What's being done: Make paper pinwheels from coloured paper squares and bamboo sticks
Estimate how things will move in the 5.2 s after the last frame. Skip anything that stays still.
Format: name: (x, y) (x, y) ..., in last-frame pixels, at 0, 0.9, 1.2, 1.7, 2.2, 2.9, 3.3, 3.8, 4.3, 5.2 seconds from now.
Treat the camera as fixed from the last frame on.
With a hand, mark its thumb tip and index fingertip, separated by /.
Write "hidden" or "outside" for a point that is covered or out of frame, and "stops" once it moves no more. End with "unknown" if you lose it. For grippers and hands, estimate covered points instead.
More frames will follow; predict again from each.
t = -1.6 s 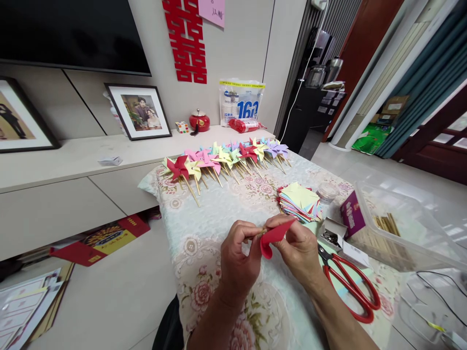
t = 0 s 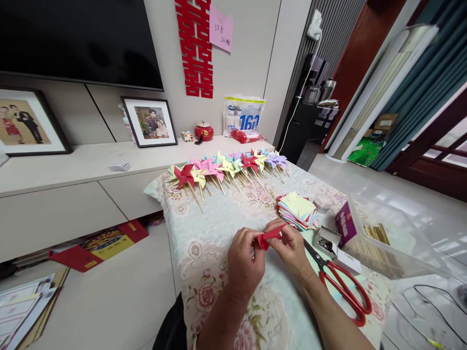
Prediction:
red paper pinwheel on a bamboo stick: (268, 237) (268, 233) (266, 234) (266, 221) (269, 225) (259, 217) (262, 218) (270, 219) (276, 222) (246, 208)
left hand: (257, 241)/(264, 243) (274, 246)/(270, 237) (274, 245)/(267, 237) (270, 234)/(264, 226) (275, 239)/(268, 229) (267, 229)/(259, 221) (270, 229)/(263, 221) (277, 230)/(268, 220) (271, 234)/(277, 222) (254, 220)/(245, 216)
right hand: (268, 236)/(267, 237) (270, 235)/(276, 237) (267, 234)/(272, 237) (282, 222)/(280, 207) (280, 223)/(272, 217) (273, 224)/(266, 219) (272, 224)/(274, 214) (273, 223)/(276, 212) (281, 222)/(282, 216) (261, 235)/(260, 242)

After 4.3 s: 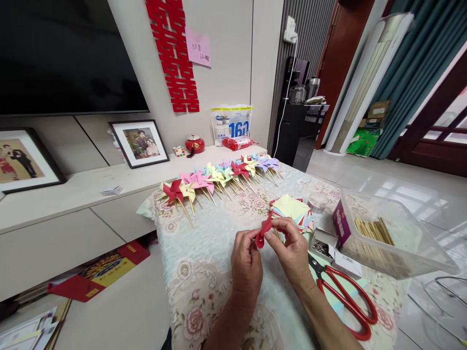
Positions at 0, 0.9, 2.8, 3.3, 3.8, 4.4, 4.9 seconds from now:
red paper pinwheel on a bamboo stick: (263, 231) (232, 220) (199, 183) (193, 186) (194, 183) (228, 175) (227, 176)
left hand: (259, 244)/(263, 232) (241, 232)/(232, 228) (239, 239)/(237, 218) (231, 214)/(228, 207) unknown
right hand: (267, 231)/(269, 225) (251, 246)/(250, 254) (207, 209)/(210, 215) (205, 211)/(205, 216) (207, 208)/(208, 211) (239, 197)/(238, 199) (238, 196)/(238, 199)

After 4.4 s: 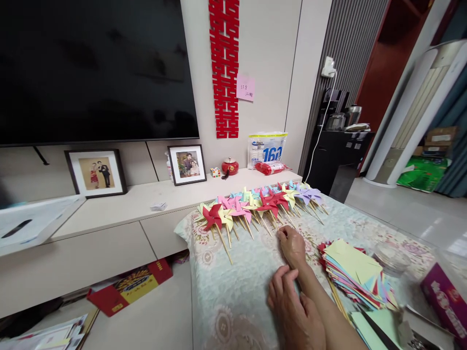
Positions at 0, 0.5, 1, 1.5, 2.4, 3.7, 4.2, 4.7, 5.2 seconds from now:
pale yellow paper square: (352, 260) (352, 260) (352, 260) (352, 260) (352, 260) (352, 260) (349, 258) (351, 254) (304, 280)
left hand: (305, 298)/(301, 275) (305, 301)/(303, 276) (301, 302)/(302, 276) (294, 299)/(298, 273) (295, 295)/(297, 277) (297, 301)/(301, 282) (296, 301)/(302, 282) (296, 301)/(302, 283) (290, 297)/(279, 265)
right hand: (281, 232)/(279, 234) (279, 230)/(278, 234) (280, 232)/(279, 235) (286, 229)/(283, 230) (380, 272)/(371, 260) (369, 284)/(360, 273) (367, 275)/(353, 270) (375, 268)/(363, 262) (326, 285)/(317, 288)

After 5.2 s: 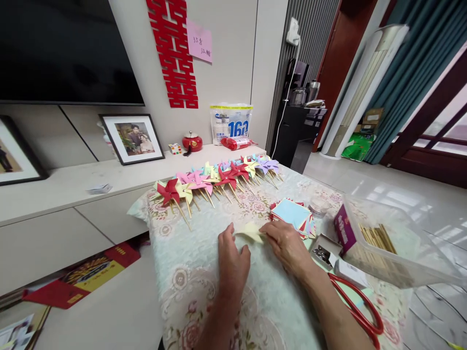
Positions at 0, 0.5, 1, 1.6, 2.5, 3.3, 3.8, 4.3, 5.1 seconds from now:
pale yellow paper square: (250, 231) (247, 248) (247, 243) (247, 242) (246, 242) (244, 243) (246, 244) (247, 246) (243, 235)
left hand: (241, 247)/(233, 225) (239, 259)/(244, 246) (241, 252)/(243, 254) (237, 245)/(235, 249) (239, 250)/(248, 244) (267, 275)/(253, 247) (274, 283)/(257, 248) (242, 262)/(247, 246) (242, 243)/(238, 244)
right hand: (267, 231)/(260, 235) (255, 249)/(252, 258) (263, 252)/(251, 241) (259, 239)/(255, 229) (258, 242)/(251, 238) (257, 245)/(252, 242) (261, 243)/(255, 240) (261, 251)/(256, 237) (252, 242)/(250, 232)

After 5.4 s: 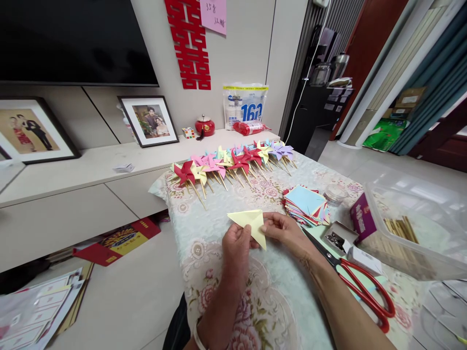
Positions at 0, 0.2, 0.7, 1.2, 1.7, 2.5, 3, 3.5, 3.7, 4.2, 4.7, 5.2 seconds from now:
pale yellow paper square: (252, 224) (259, 230) (256, 228) (254, 222) (258, 224) (253, 230) (254, 230) (254, 231) (254, 230) (256, 232) (256, 232) (260, 223)
left hand: (253, 224)/(252, 223) (261, 229)/(260, 231) (254, 227)/(254, 228) (253, 228)/(256, 227) (258, 231)/(254, 224) (248, 233)/(241, 219) (248, 234)/(239, 220) (248, 233)/(239, 219) (248, 233)/(239, 219) (245, 231)/(237, 219) (246, 234)/(243, 220) (246, 228)/(246, 218)
right hand: (260, 229)/(259, 218) (265, 223)/(262, 214) (270, 227)/(260, 215) (263, 228)/(261, 231) (264, 231)/(264, 234) (264, 228)/(257, 218) (258, 237)/(257, 217) (262, 237)/(258, 214) (259, 236)/(258, 213) (267, 235)/(258, 214) (264, 237)/(259, 219) (263, 229)/(260, 216)

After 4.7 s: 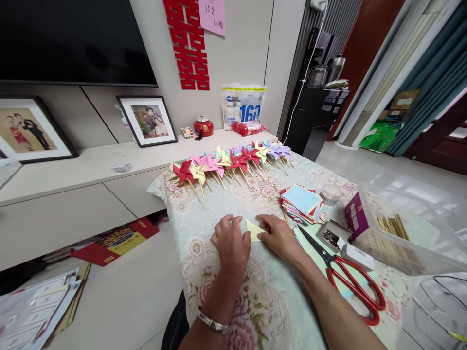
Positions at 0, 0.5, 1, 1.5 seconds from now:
pale yellow paper square: (254, 230) (257, 221) (257, 220) (257, 226)
left hand: (244, 232)/(241, 219) (244, 226)/(244, 216) (252, 223)/(252, 226) (251, 225)/(252, 213)
right hand: (262, 235)/(256, 217) (260, 227)/(258, 214) stops

